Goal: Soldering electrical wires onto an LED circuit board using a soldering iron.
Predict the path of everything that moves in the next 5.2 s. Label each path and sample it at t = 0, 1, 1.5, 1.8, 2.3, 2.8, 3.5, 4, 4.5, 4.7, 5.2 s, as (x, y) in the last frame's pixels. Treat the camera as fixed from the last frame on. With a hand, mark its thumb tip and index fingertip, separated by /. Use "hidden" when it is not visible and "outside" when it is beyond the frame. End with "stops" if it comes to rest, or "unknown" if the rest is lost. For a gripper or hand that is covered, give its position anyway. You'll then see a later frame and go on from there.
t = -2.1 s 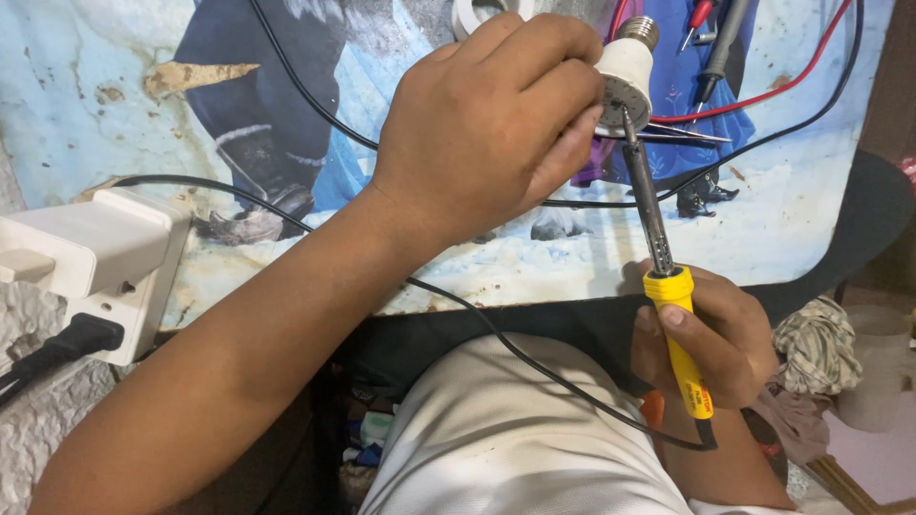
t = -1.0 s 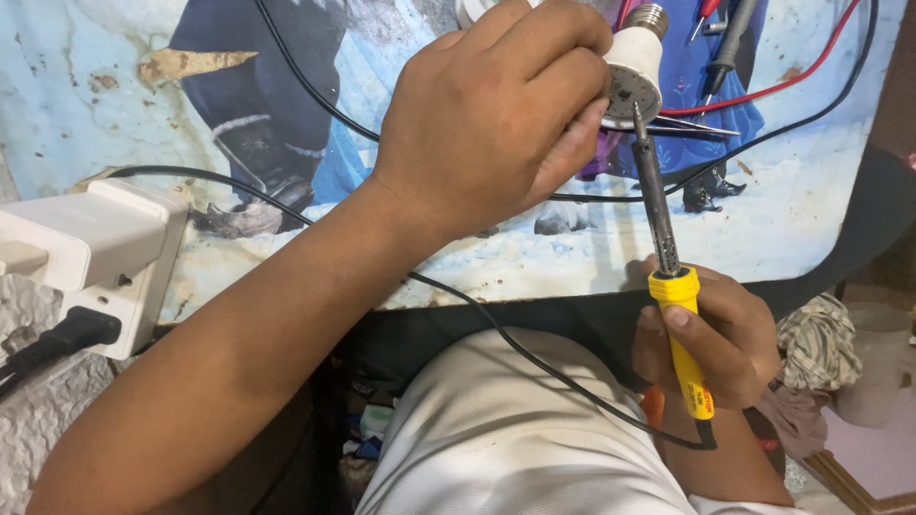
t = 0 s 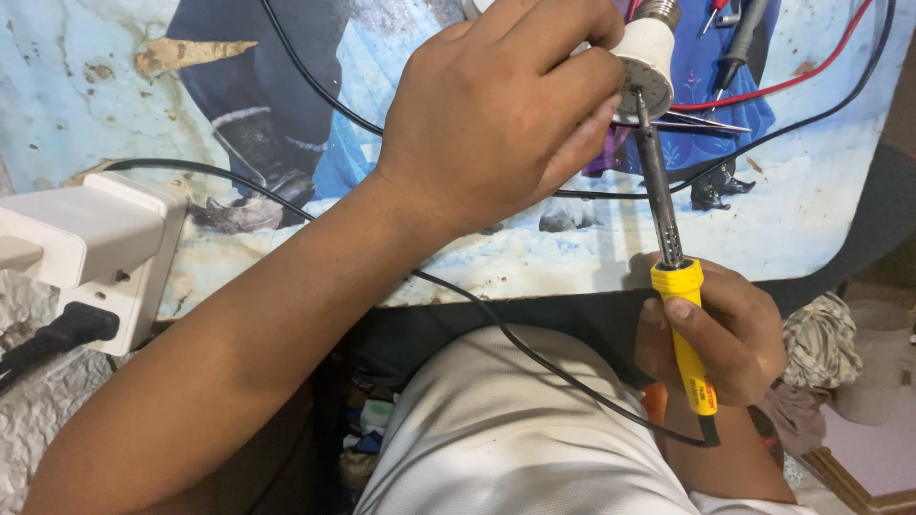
yellow-handled soldering iron: (677, 275) (699, 298) (748, 275) (752, 271) (744, 263) (720, 281) (685, 281) (675, 280) (670, 278) (668, 279) (662, 281)
white LED bulb with exposed circuit board: (644, 61) (644, 61) (644, 61) (657, 63) (665, 60) (556, 101) (531, 107) (560, 108) stops
left hand: (605, 94)/(597, 82) (604, 79)/(594, 74) (578, 112)/outside (637, 140)/(607, 0) (600, 134)/outside (526, 162)/(571, 27) (496, 168)/(556, 27) (498, 98)/(575, 28) (508, 91)/(579, 34) (490, 106)/(574, 34) (525, 108)/(573, 33)
right hand: (657, 298)/(676, 298) (689, 326)/(694, 305) (754, 307)/(703, 275) (780, 309)/(720, 275) (737, 323)/(777, 277) (747, 324)/(683, 268) (693, 322)/(731, 310) (688, 315)/(724, 309) (682, 312)/(719, 306) (678, 312)/(716, 308) (696, 328)/(707, 283)

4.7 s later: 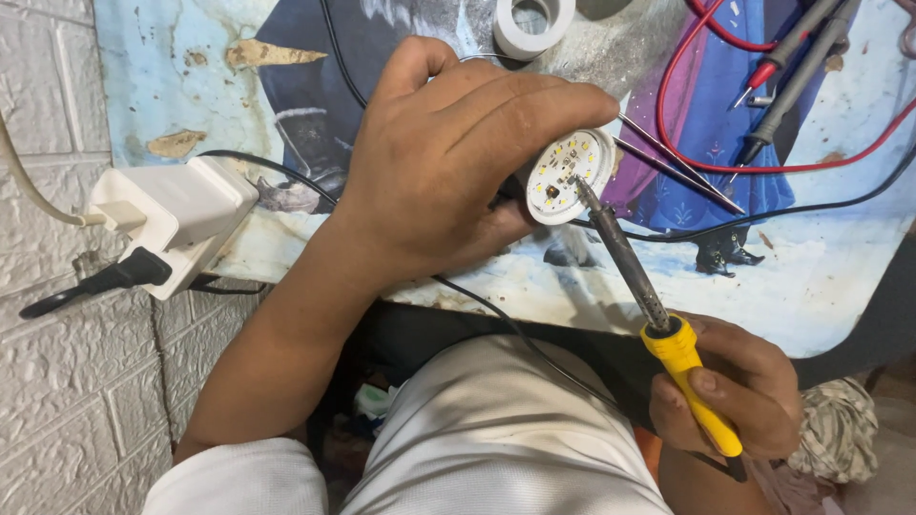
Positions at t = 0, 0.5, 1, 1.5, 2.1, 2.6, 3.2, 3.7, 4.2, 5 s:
yellow-handled soldering iron: (666, 332) (662, 333) (652, 332) (637, 332) (640, 333) (629, 332) (693, 348) (671, 340) stops
left hand: (521, 148)/(599, 107) (552, 154)/(599, 104) (548, 157)/(598, 100) (530, 171)/(600, 93) (535, 183)/(601, 94) (524, 185)/(605, 93) (499, 181)/(607, 103) (479, 180)/(607, 115) stops
right hand: (670, 365)/(705, 370) (686, 385)/(705, 344) (657, 391)/(690, 338) (627, 364)/(637, 379) (631, 359)/(624, 383) (622, 354)/(609, 382) (703, 418)/(727, 356) (686, 409)/(706, 347) (683, 396)/(690, 372) (677, 400)/(697, 353)

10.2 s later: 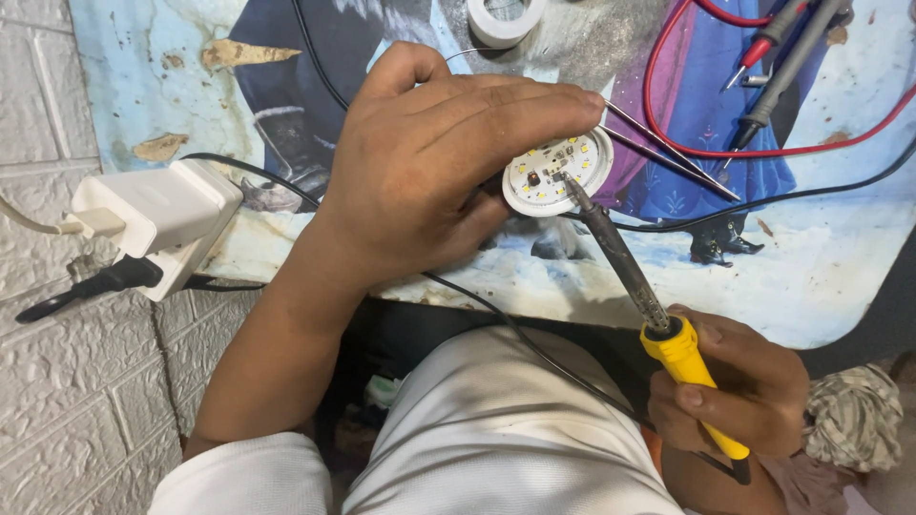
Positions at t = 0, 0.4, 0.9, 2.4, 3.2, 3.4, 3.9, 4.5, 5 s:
yellow-handled soldering iron: (666, 332) (664, 333) (664, 333) (665, 335) (663, 335) (663, 335) (716, 334) (881, 163) (720, 325)
white LED bulb with exposed circuit board: (557, 169) (557, 170) (558, 173) (557, 174) (555, 174) (555, 174) (557, 161) (556, 140) (551, 150)
left hand: (464, 174)/(584, 112) (458, 172)/(585, 113) (461, 170)/(586, 117) (465, 161)/(590, 118) (474, 156)/(585, 116) (471, 156)/(586, 118) (469, 176)/(581, 99) (487, 167)/(569, 84) (476, 180)/(574, 86)
right hand: (681, 402)/(701, 332) (678, 402)/(701, 337) (679, 405)/(703, 337) (679, 404)/(701, 339) (677, 403)/(699, 336) (679, 404)/(699, 336) (724, 402)/(747, 334) (803, 223)/(810, 251) (755, 397)/(771, 355)

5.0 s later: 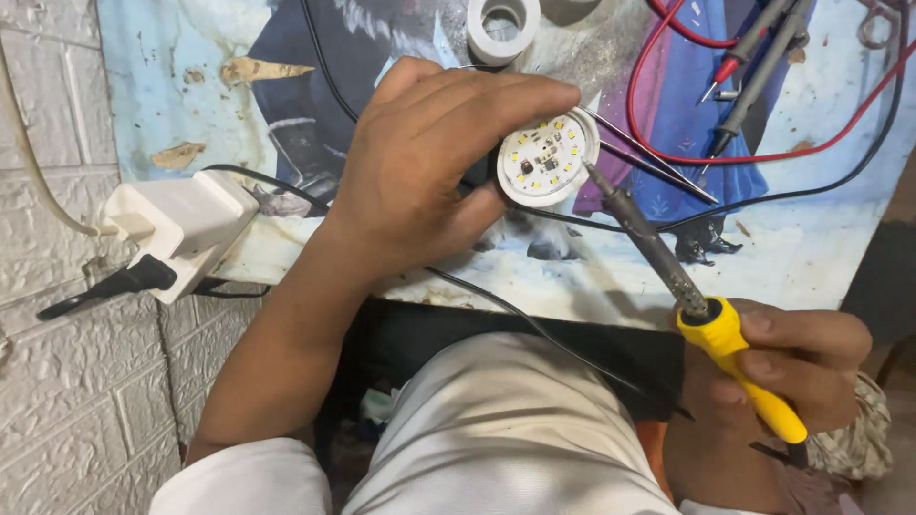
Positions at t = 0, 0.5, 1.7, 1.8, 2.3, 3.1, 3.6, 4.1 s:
yellow-handled soldering iron: (704, 318) (688, 314) (682, 313) stops
right hand: (738, 382)/(751, 343) (722, 349)/(733, 350) (722, 378)/(725, 313) (723, 381)/(726, 317) (722, 372)/(722, 312) (709, 355)/(726, 343) (716, 348)/(729, 328) (714, 342)/(728, 355)

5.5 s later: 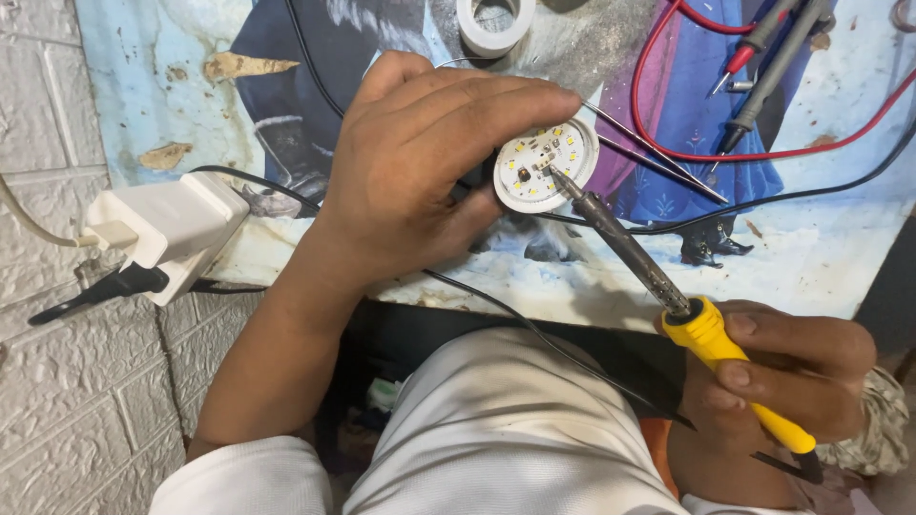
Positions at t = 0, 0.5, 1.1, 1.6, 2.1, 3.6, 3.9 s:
left hand: (472, 183)/(565, 106) (474, 182)/(565, 107) (478, 180)/(565, 107) (474, 180)/(562, 107) (481, 175)/(562, 107) (494, 163)/(561, 109) (486, 167)/(561, 108)
right hand: (718, 355)/(740, 352) (714, 336)/(737, 355) (720, 360)/(740, 352) (738, 354)/(741, 367) (708, 359)/(743, 347) (724, 356)/(737, 366) (725, 376)/(733, 371)

